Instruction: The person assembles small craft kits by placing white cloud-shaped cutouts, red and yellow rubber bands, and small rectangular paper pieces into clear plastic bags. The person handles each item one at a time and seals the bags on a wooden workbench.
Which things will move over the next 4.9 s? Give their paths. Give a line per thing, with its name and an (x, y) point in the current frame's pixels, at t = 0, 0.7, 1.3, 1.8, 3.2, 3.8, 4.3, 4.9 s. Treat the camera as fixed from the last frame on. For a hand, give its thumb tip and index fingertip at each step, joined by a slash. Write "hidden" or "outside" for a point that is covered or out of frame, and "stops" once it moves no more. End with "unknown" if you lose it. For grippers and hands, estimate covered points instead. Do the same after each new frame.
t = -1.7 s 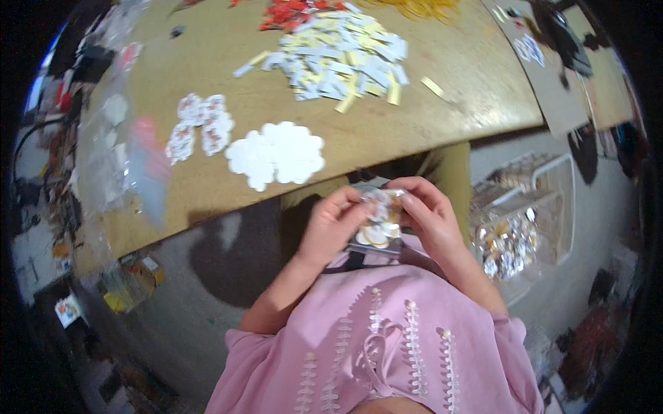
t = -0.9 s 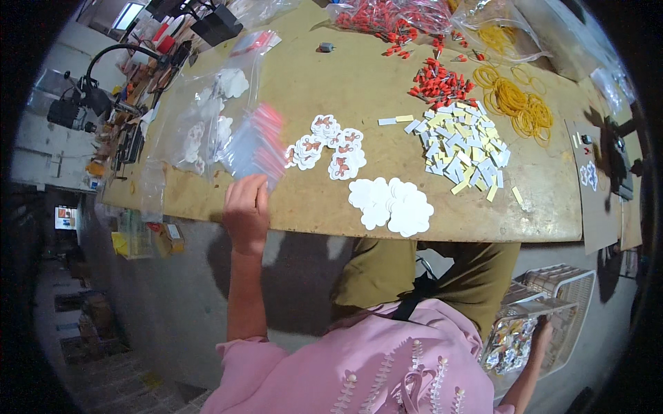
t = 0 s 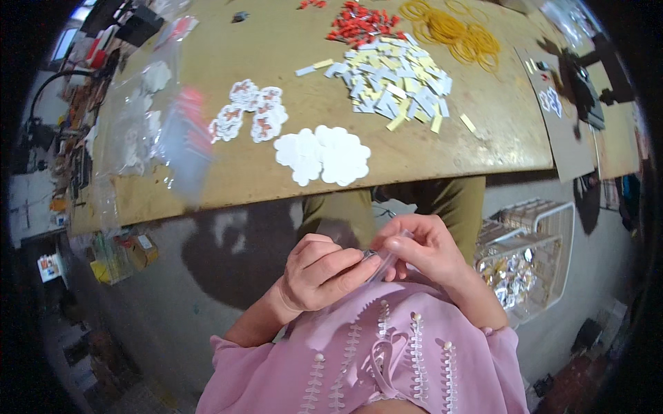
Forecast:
small clear zip bag: (377, 263) (392, 231) (391, 232) (385, 235) (386, 208) (371, 236) (367, 243) (374, 245)
white cloud-shaped cutout: hidden hidden hidden hidden (344, 165) (370, 232) hidden hidden
left hand: (355, 269)/(371, 263) (383, 240)/(384, 230) (378, 230)/(379, 226) (362, 239)/(368, 228) (327, 182)/(329, 173) (358, 239)/(357, 235) (357, 240)/(362, 232) (285, 174)/(283, 155)
right hand: (385, 242)/(377, 246) (393, 229)/(391, 237) (394, 220)/(392, 239) (405, 249)/(397, 236) (400, 233)/(395, 217) (382, 254)/(374, 240) (381, 258)/(371, 244) (394, 256)/(384, 243)

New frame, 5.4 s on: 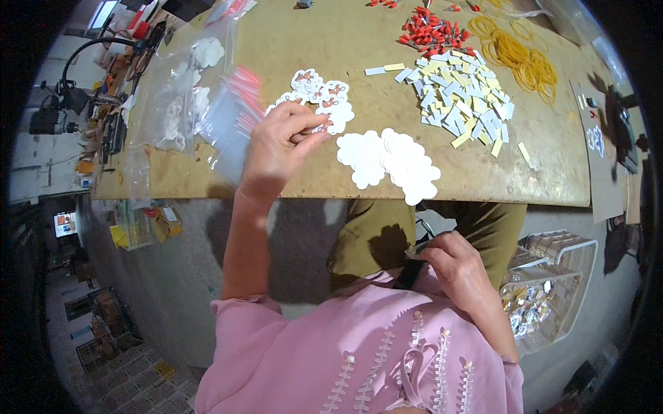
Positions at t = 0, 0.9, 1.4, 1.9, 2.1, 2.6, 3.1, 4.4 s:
small clear zip bag: (416, 252) (417, 248) (418, 245) (431, 231) (434, 232) (428, 242) (448, 239) (458, 223)
white cutout with orange cartoon print: (329, 122) (327, 123) (322, 119) (314, 130) (441, 239) hidden hidden hidden
small yellow and white paper strip: hidden hidden hidden hidden hidden hidden (449, 131) (466, 211)
left hand: (323, 136)/(326, 119) (320, 131)/(320, 121) (310, 124)/(315, 115) (316, 143)/(312, 138) (417, 237)/(421, 233) (414, 252)/(428, 241) (446, 143)/(439, 134) (453, 211)/(463, 197)
right hand: (436, 267)/(427, 254) (433, 262)/(426, 250) (434, 259)/(429, 248) (438, 256)/(438, 239) (431, 260)/(433, 241) (434, 265)/(437, 247) (452, 264)/(454, 249) (462, 247)/(468, 231)

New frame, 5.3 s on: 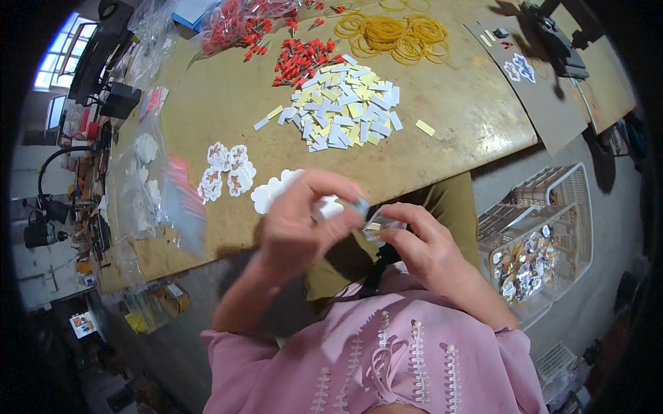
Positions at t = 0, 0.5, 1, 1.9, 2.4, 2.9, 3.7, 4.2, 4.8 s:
small clear zip bag: (381, 227) (388, 237) (397, 233) (390, 222) (402, 225) (416, 224) (407, 227) stops
small yellow and white paper strip: (362, 206) (312, 180) (287, 65) (337, 197) hidden hidden hidden hidden hidden
small red-tipped pin: hidden hidden (285, 58) (385, 201) hidden hidden hidden hidden hidden
yellow rubber bands: hidden hidden hidden hidden hidden (408, 67) (382, 54) (371, 59) (430, 110)
left hand: (354, 207)/(345, 184) (338, 165)/(340, 157) (285, 71)/(276, 65) (367, 198)/(371, 184) (383, 94)/(389, 85) (406, 84)/(397, 73) (384, 55)/(379, 45) (369, 51)/(367, 51) (411, 106)/(421, 110)
right hand: (392, 248)/(387, 231) (401, 258)/(394, 244) (413, 249)/(407, 237) (404, 242)/(398, 226) (417, 250)/(417, 231) (418, 264)/(429, 233) (411, 265)/(421, 235) stops

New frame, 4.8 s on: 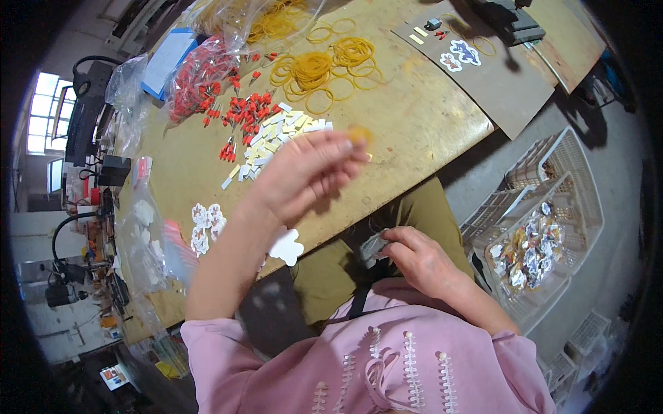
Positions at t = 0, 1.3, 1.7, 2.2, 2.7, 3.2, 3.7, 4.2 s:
small clear zip bag: (374, 248) (366, 255) (364, 255) (370, 263) (365, 298) (357, 288) (361, 271) (368, 281)
yellow rubber bands: (358, 138) (352, 239) (361, 247) (372, 256) hidden hidden hidden hidden
left hand: (337, 140)/(352, 140) (344, 250)/(353, 236) (340, 247)/(351, 234) (355, 261)/(359, 255) (355, 304)/(352, 292) (354, 300)/(350, 284) (353, 283)/(351, 279) (347, 285)/(345, 286)
right hand: (389, 281)/(387, 254) (382, 278)/(379, 259) (379, 269)/(375, 259) (377, 277)/(366, 266) (372, 300)/(359, 294) (374, 284)/(362, 287) (377, 273)/(366, 271) (383, 265)/(382, 263)

